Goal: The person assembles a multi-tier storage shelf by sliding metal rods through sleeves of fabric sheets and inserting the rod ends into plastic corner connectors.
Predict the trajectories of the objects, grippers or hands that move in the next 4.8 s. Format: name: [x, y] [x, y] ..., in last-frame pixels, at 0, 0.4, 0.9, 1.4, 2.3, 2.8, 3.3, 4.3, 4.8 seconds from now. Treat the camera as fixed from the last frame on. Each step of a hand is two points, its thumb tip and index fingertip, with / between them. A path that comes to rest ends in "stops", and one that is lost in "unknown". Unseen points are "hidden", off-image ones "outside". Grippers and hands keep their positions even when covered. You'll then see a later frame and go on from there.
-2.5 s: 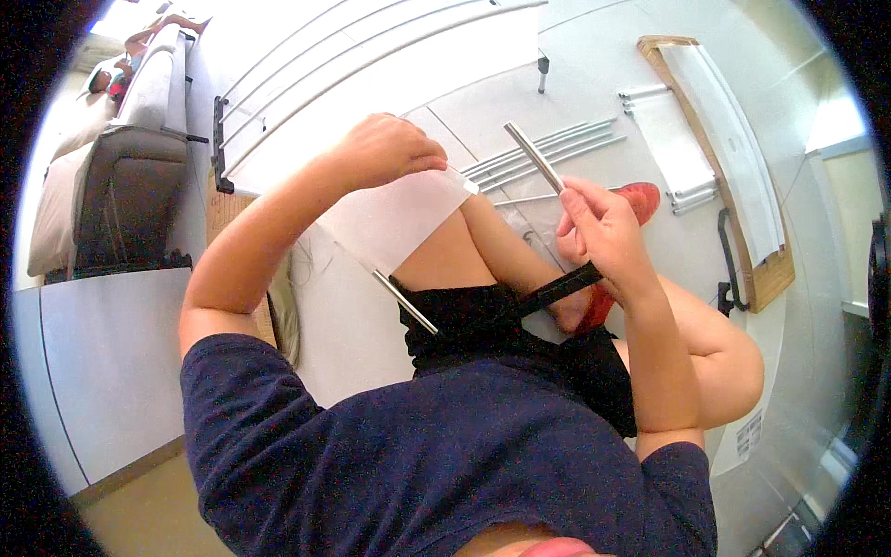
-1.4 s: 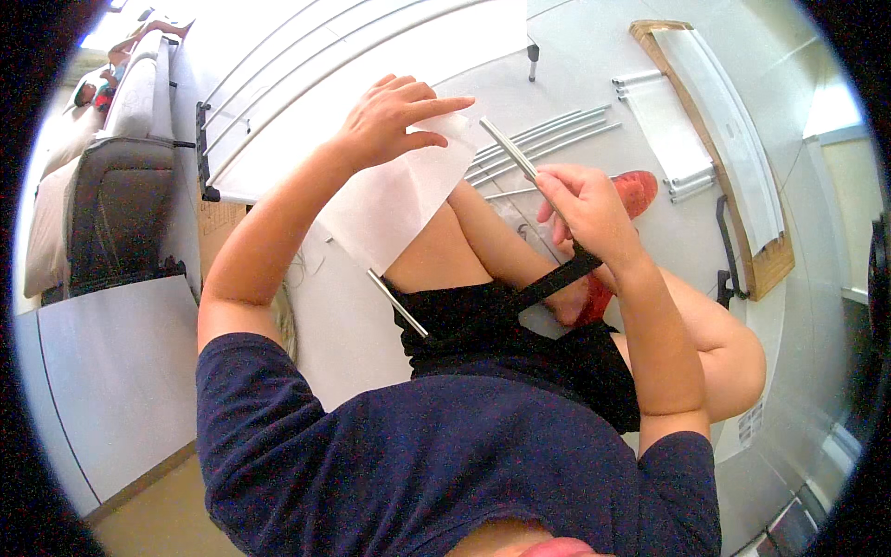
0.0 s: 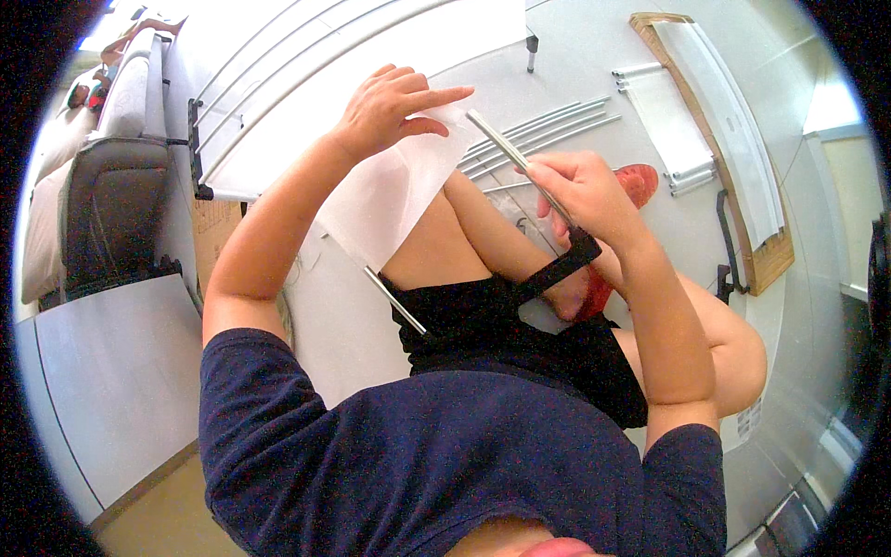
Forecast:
small white fabric sheet: [394, 188] [391, 190] [393, 201] [439, 115] [667, 66] outside [680, 52] [557, 208] [567, 229]
black plastic connector bar with two short rods: [543, 280] [538, 278] [542, 264] [623, 196] [736, 210] [746, 146] [746, 153] [700, 270] [665, 281]
left hand: [441, 133]/[470, 92] [441, 133]/[470, 88] [475, 157]/[470, 129] [548, 9]/outside [517, 44]/[536, 43] [503, 13]/[518, 15] [592, 95]/[604, 108] [622, 55]/[606, 38] [634, 123]/[611, 102]
right hand: [531, 169]/[518, 177] [522, 165]/[509, 176] [509, 162]/[500, 169] [631, 186]/[602, 158] [791, 199]/[767, 168] [690, 177]/[668, 146] [680, 162]/[647, 165] [771, 205]/[770, 125] [724, 159]/[700, 150]

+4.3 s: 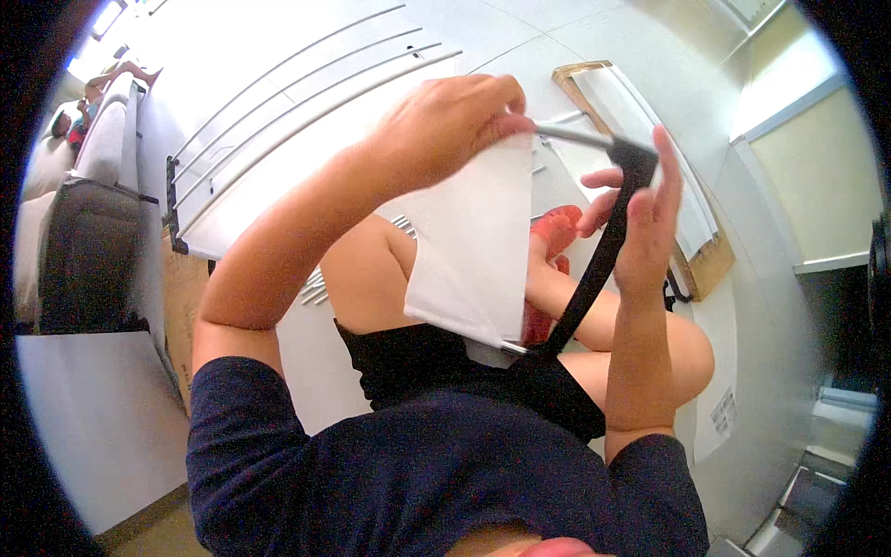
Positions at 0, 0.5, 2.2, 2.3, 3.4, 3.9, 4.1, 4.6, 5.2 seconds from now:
small white fabric sheet: [473, 237] [483, 252] [526, 124] [522, 121] [535, 65] [530, 76] [511, 75] [478, 68] [461, 70]
black plastic connector bar with two short rods: [600, 265] [569, 278] [596, 167] [593, 164] [591, 59] [574, 61] [548, 58] [510, 48] [483, 50]
partly assembled shelf frame with metal rods and fabric: [303, 128] [303, 128] [303, 128] [303, 128] [297, 131] [303, 128] [302, 126] [322, 111] [323, 108]
left hand: [512, 113]/[502, 102] [527, 164]/[509, 151] [498, 209]/[495, 196] [493, 207]/[491, 195] [384, 94]/[379, 83] [373, 112]/[376, 109] [369, 120]/[371, 114] [376, 126]/[381, 115] [379, 122]/[384, 112]
right hand: [643, 193]/[646, 136] [597, 172]/[583, 172] [567, 202]/[548, 187] [565, 202]/[546, 187] [583, 111]/[581, 121] [574, 93]/[568, 108] [554, 87]/[550, 103] [518, 72]/[521, 92] [487, 69]/[499, 81]

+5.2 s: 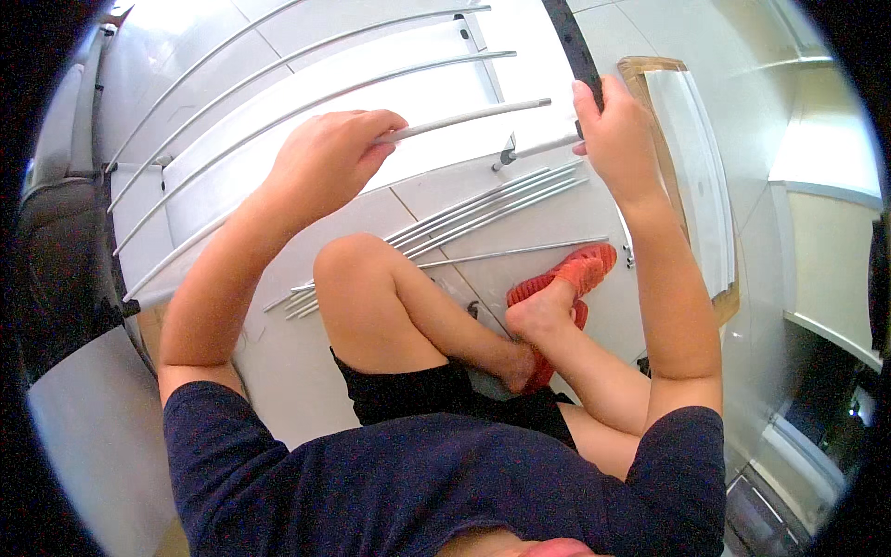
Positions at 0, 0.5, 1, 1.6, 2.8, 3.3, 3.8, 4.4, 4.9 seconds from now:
small white fabric sheet: [532, 70] [517, 68] [515, 42] [505, 31] [516, 75] [509, 79] [500, 84] stops
black plastic connector bar with two short rods: [575, 49] [554, 33] [553, 38] [540, 31] [537, 32] [535, 31] [525, 35] stops
partly assembled shelf frame with metal rods and fabric: [292, 118] [292, 121] [303, 116] [298, 118] [312, 121] [329, 129] [334, 126] stops
left hand: [388, 146]/[397, 124] [430, 62]/[427, 47] [533, 112]/[525, 101] [541, 100]/[530, 94] [497, 63]/[497, 47] [487, 43]/[519, 32] [480, 40]/[504, 31] [472, 35]/[496, 34] [474, 33]/[496, 32]
right hand: [577, 85]/[584, 104] [566, 68]/[570, 91] [588, 66]/[564, 85] [569, 68]/[551, 87] [571, 67]/[551, 82] [569, 72]/[555, 49] [555, 69]/[549, 52] [552, 72]/[541, 52] [551, 69]/[539, 50]

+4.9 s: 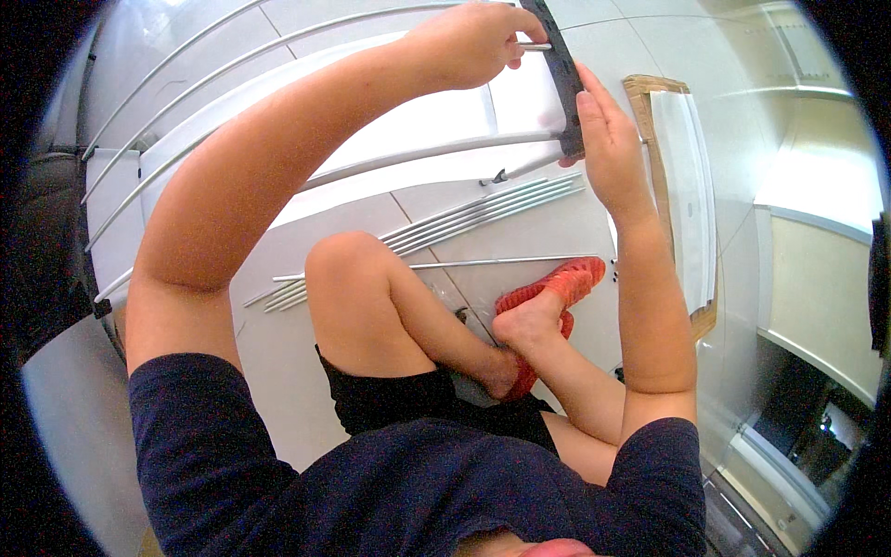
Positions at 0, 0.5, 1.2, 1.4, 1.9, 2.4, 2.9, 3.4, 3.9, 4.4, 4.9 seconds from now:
small white fabric sheet: [526, 100] [517, 83] [516, 80] [517, 81] [515, 82] [514, 81] [513, 80] [516, 66] stops
black plastic connector bar with two short rods: [558, 50] [549, 46] [544, 47] [545, 47] [541, 49] [540, 50] [541, 51] [550, 56] [544, 57] [543, 58] [553, 63]
left hand: [512, 41]/[531, 42] outside outside outside outside outside outside outside outside outside outside
right hand: [586, 93]/[571, 68] [580, 92]/[564, 66] [581, 94]/[565, 68] [582, 94]/[564, 68] [576, 94]/[559, 66] [579, 101]/[564, 73] [580, 106]/[563, 79] [585, 112]/[570, 85] [581, 110]/[567, 77] [580, 115]/[569, 80] [595, 142]/[579, 103]

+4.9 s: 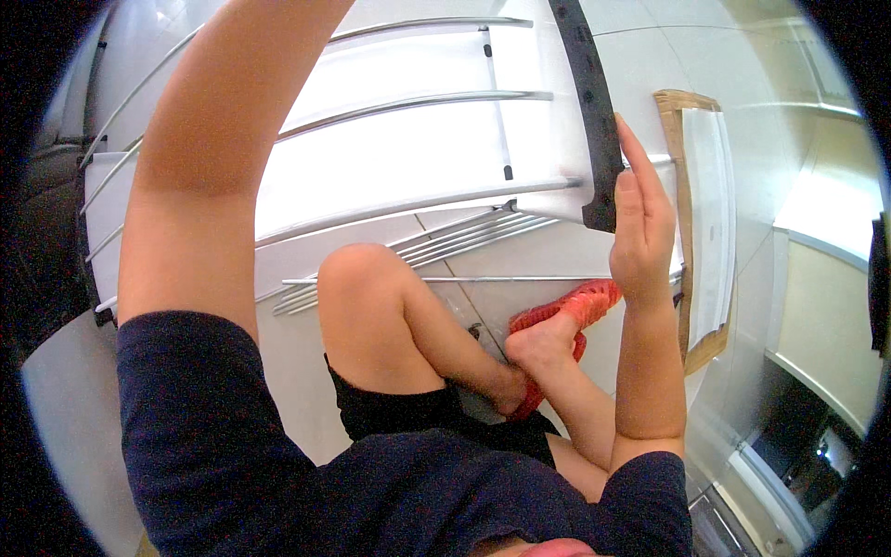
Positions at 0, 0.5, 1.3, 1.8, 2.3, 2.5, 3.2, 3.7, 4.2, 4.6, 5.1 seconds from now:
small white fabric sheet: [540, 78] [537, 76] [539, 79] [539, 78] [541, 79] [546, 80] [554, 86] [554, 84] [550, 121] [550, 118] [540, 71]
black plastic connector bar with two short rods: [589, 81] [585, 77] [588, 81] [589, 83] [593, 82] [607, 84] [626, 92] [628, 96] [611, 101] [604, 95] [584, 67]
partly assembled shelf frame with metal rods and fabric: [348, 136] [346, 138] [348, 137] [351, 137] [351, 143] [357, 151] [364, 156] [362, 156] [362, 145] [357, 146] [351, 136]
right hand: [629, 174]/[614, 127] [626, 173]/[613, 127] [627, 175]/[611, 130] [627, 173]/[610, 128] [622, 143]/[606, 112] [580, 78]/[571, 65] [565, 80]/[558, 71] [569, 97]/[566, 87] [526, 222]/[534, 206] [515, 214]/[522, 203] [552, 209]/[557, 194]

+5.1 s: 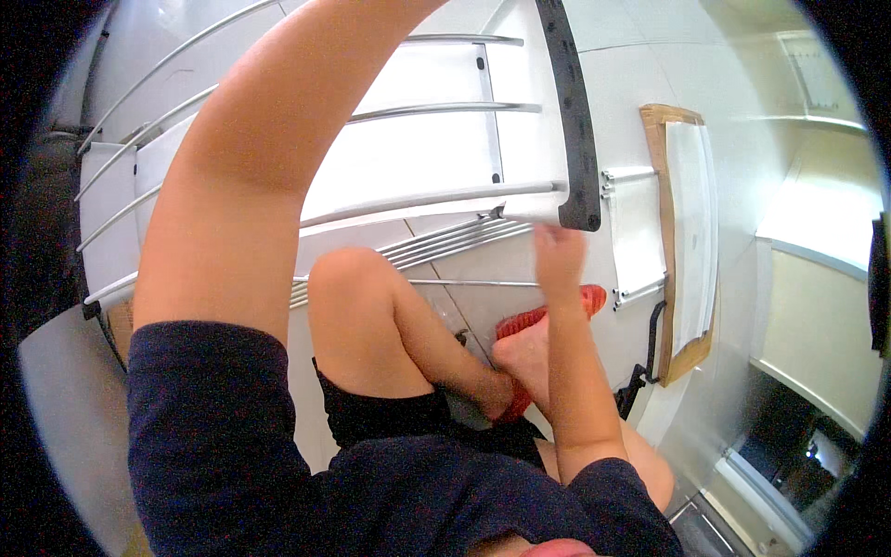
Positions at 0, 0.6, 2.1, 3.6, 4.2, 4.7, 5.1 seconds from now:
small white fabric sheet: [529, 86] [525, 83] [521, 84] [514, 77] stops
partly assembled shelf frame with metal rods and fabric: [348, 142] [338, 154] [332, 156] stops
left hand: outside outside [508, 36]/[509, 22] [512, 23]/[518, 16] [512, 22]/[522, 12] outside outside
right hand: [536, 217]/[542, 204] [555, 15]/outside outside outside outside outside outside

